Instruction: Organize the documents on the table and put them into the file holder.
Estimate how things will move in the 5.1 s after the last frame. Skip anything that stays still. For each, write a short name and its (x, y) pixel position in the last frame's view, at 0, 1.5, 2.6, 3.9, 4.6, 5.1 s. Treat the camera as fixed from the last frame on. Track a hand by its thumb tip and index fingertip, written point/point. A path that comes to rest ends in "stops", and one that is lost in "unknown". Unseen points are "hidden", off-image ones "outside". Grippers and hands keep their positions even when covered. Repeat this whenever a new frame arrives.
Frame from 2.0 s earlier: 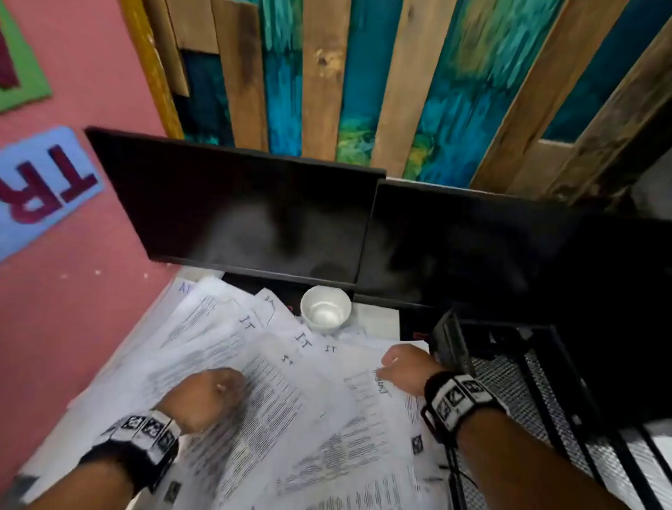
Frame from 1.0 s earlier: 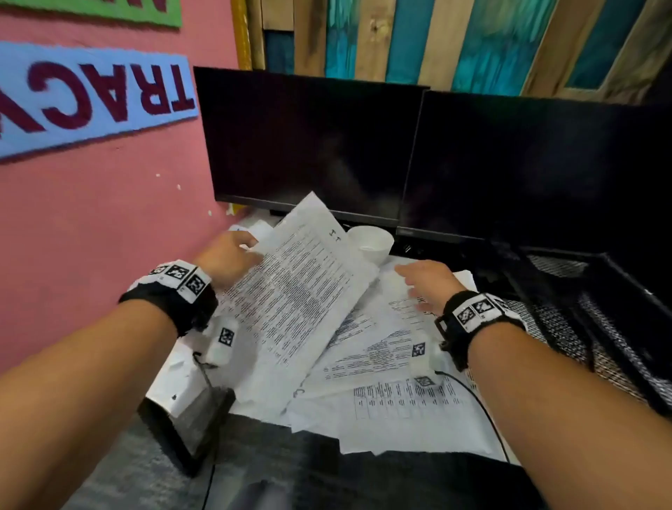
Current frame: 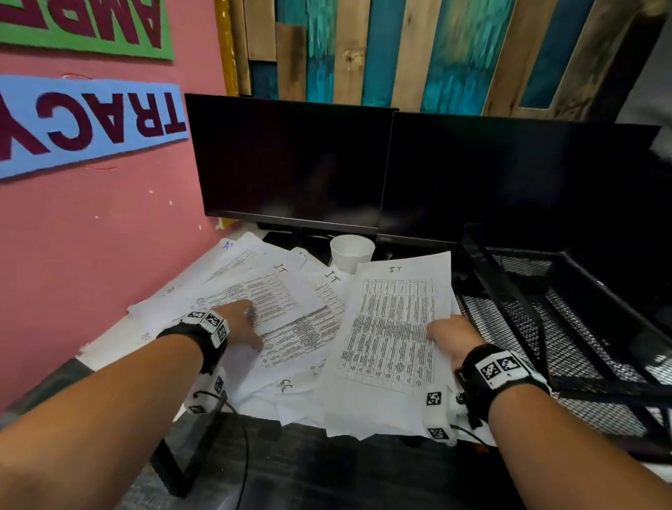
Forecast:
stack of printed papers marked TASKLIST: (391, 336) (377, 327) (385, 312) (390, 331) (395, 325) (400, 328)
left hand: (258, 346)/(252, 308) (252, 329)/(240, 304) (403, 345)/(411, 336) (217, 278)/(220, 279) (330, 319)/(333, 323) (305, 328)/(296, 299)
right hand: (437, 337)/(432, 331) (418, 322)/(415, 317) (400, 310)/(387, 301) (430, 331)/(428, 331) (425, 339)/(425, 340) (430, 341)/(430, 344)

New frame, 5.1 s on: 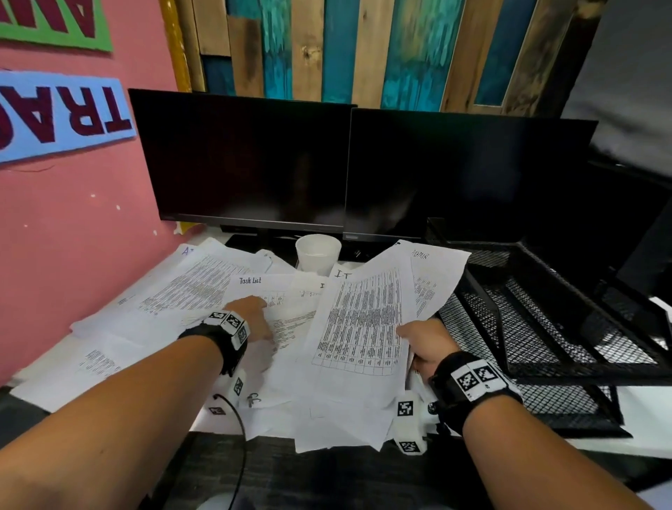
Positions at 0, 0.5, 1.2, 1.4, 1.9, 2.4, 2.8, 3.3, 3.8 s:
stack of printed papers marked TASKLIST: (368, 326) (369, 323) (366, 317) (361, 328) (354, 314) (340, 258) (335, 275) (333, 276) (327, 281)
left hand: (271, 333)/(261, 303) (186, 274)/(184, 276) (284, 321)/(279, 318) (306, 331)/(302, 330) (301, 335)/(286, 300) (298, 262)/(301, 248) (300, 248)/(293, 221) (291, 243)/(296, 234) (299, 275)/(298, 261)
right hand: (397, 337)/(398, 339) (401, 333)/(400, 332) (394, 303)/(391, 303) (380, 324)/(381, 310) (397, 329)/(393, 308) (392, 285)/(398, 265) (385, 243)/(394, 223) (393, 272)/(392, 253) (381, 288)/(380, 266)

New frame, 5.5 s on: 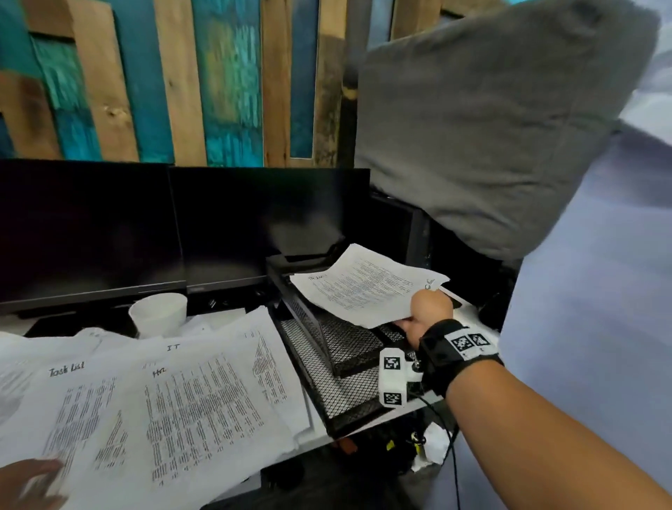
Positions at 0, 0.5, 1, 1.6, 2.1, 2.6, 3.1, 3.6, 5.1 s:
stack of printed papers marked TASKLIST: hidden (339, 298) (360, 302) stops
stack of printed papers marked I.T: (205, 410) (205, 410) (205, 410) (201, 417) (229, 371) (214, 387) (219, 385) (210, 385) (206, 402)
printed sheet headed Task List: (74, 421) (74, 421) (74, 421) (74, 421) (74, 421) (74, 421) hidden hidden (59, 447)

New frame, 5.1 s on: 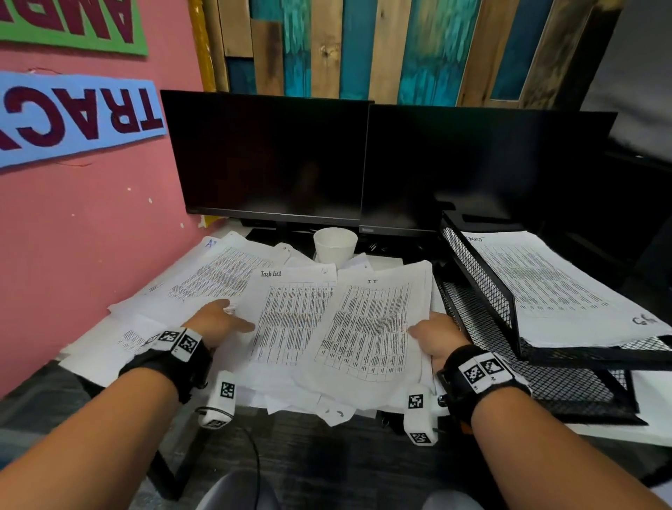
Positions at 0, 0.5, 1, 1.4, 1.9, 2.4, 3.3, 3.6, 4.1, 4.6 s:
stack of printed papers marked I.T: (370, 331) (377, 329) (390, 324) (377, 332) (386, 335) (389, 333) (379, 329) (373, 330) (381, 334) (374, 329)
printed sheet headed Task List: (286, 324) (275, 315) (299, 287) (374, 332) (386, 335) (389, 333) hidden hidden hidden hidden
printed sheet headed IT: hidden hidden hidden (247, 330) (272, 330) (272, 329) (349, 317) (371, 330) (378, 337) (372, 329)
left hand: (253, 329)/(237, 308) (232, 313)/(218, 330) (254, 300)/(256, 313) (323, 338)/(332, 342) (256, 309)/(255, 289) (249, 308)/(241, 302) (308, 307)/(312, 311) (328, 323)/(328, 328) (272, 344)/(259, 315) (265, 276)/(258, 292)
right hand: (413, 331)/(415, 326) (423, 333)/(419, 331) (422, 334)/(411, 326) (401, 328)/(407, 324) (423, 337)/(420, 332) (429, 334)/(422, 323) (418, 319)/(411, 326) (406, 337)/(405, 327) (414, 335)/(409, 322) (410, 329)/(401, 318)

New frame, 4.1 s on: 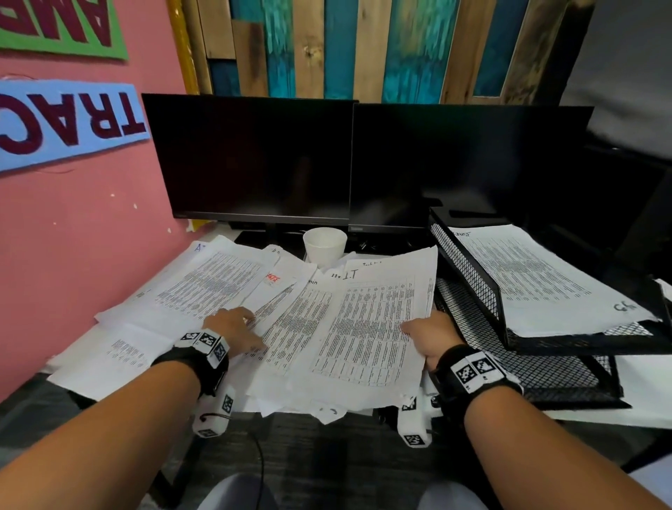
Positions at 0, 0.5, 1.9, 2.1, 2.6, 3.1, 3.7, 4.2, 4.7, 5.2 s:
stack of printed papers marked I.T: (373, 331) (367, 327) (325, 233) (325, 262) (287, 230) (369, 204) (555, 259) (539, 275) stops
left hand: (264, 346)/(251, 317) (254, 278)/(248, 294) (278, 244)/(276, 220) (286, 259)/(286, 238) (268, 253)/(270, 262) (289, 319)/(295, 309) (269, 383)/(273, 363) (267, 382)/(278, 362) (286, 370)/(290, 353) (287, 399)/(295, 350)
right hand: (405, 331)/(399, 318) (401, 326)/(392, 315) (381, 254)/(384, 232) (372, 275)/(376, 254) (368, 284)/(405, 276) (412, 249)/(410, 242) (587, 268)/(584, 266) (593, 246)/(653, 216) (398, 284)/(410, 274) (368, 322)/(374, 322)

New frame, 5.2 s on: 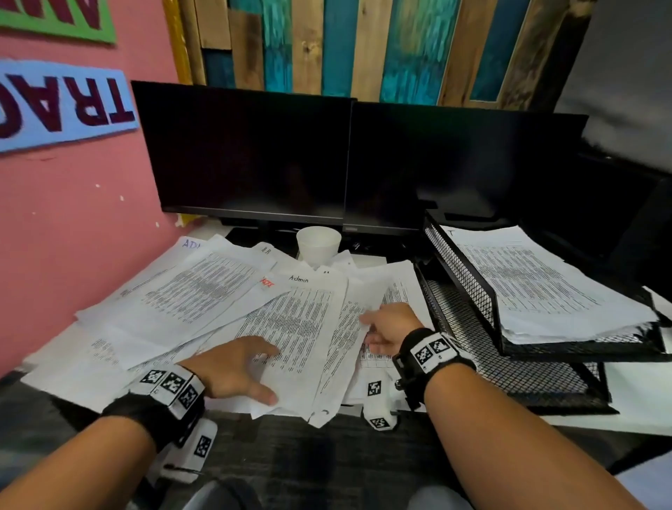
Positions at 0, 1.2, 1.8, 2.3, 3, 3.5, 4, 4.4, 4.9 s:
bunch of printed papers marked HR and Admin: (349, 342) (391, 263) (357, 314) (359, 327) (353, 327) (354, 297) (356, 333) (349, 324) (342, 328)
printed sheet headed Admin: (294, 331) (283, 320) (308, 288) (350, 321) (349, 324) (351, 292) hidden hidden hidden
printed sheet with a table: (197, 288) (197, 288) (197, 288) (197, 288) (212, 288) (209, 287) (305, 296) (345, 319) (341, 324)
left hand: (276, 402)/(285, 351) (259, 357)/(254, 372) (297, 295)/(313, 294) (325, 371)/(339, 345) (196, 331)/(188, 338) (187, 298)/(172, 318) (319, 341)/(319, 351) (312, 343)/(310, 321) (201, 345)/(191, 306)
right hand: (361, 324)/(366, 324) (436, 279)/(421, 255) (398, 311)/(395, 309) (397, 331)/(383, 319) (386, 330)/(383, 326) (391, 307)/(385, 294) (371, 311)/(367, 326) (385, 334)/(379, 329) (386, 334)/(383, 329)

